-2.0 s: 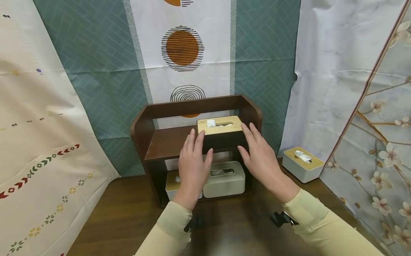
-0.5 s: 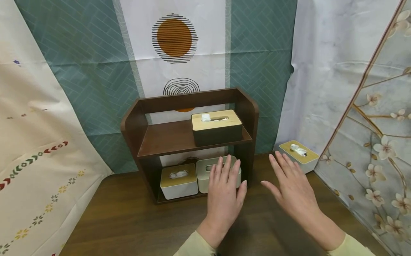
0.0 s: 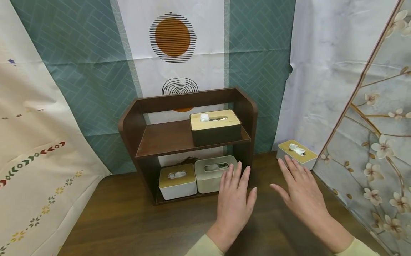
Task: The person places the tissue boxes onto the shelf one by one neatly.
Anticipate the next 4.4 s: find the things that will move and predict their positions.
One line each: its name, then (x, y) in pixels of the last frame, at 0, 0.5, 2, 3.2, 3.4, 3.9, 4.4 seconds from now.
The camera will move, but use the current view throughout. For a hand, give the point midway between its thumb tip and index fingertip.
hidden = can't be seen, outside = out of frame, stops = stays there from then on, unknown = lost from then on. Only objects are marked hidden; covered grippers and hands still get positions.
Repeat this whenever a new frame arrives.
left hand: (251, 178) (263, 185) (273, 178) stops
right hand: (274, 174) (283, 177) (292, 171) (292, 168) (292, 167) (293, 169) (294, 174)

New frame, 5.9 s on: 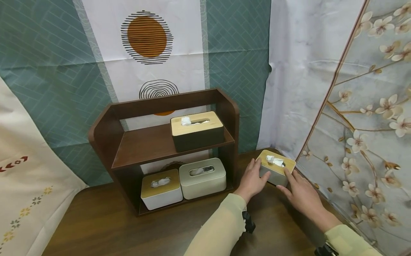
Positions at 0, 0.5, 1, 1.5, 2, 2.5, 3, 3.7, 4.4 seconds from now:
white tissue box with wooden lid: (275, 168) (275, 169) (272, 173) (269, 179) (269, 180) (269, 180) (269, 181) (262, 183) (248, 186)
left hand: (264, 166) (263, 169) (261, 175) (259, 184) (257, 180) (259, 181) (258, 182) (250, 184) (234, 189)
right hand: (281, 178) (280, 179) (280, 183) (279, 187) (279, 185) (280, 185) (281, 184) (276, 186) (262, 188)

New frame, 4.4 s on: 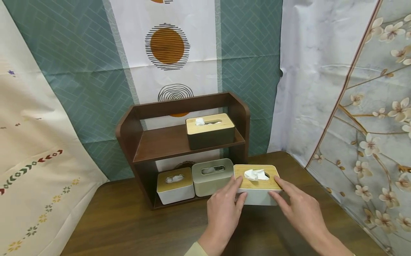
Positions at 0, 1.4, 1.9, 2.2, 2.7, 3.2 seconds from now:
white tissue box with wooden lid: (257, 183) (198, 181) (178, 174) (167, 166) (159, 154) (156, 144)
left hand: (243, 186) (181, 186) (158, 180) (147, 173) (138, 160) (135, 149)
right hand: (271, 186) (212, 180) (192, 172) (183, 164) (175, 151) (172, 140)

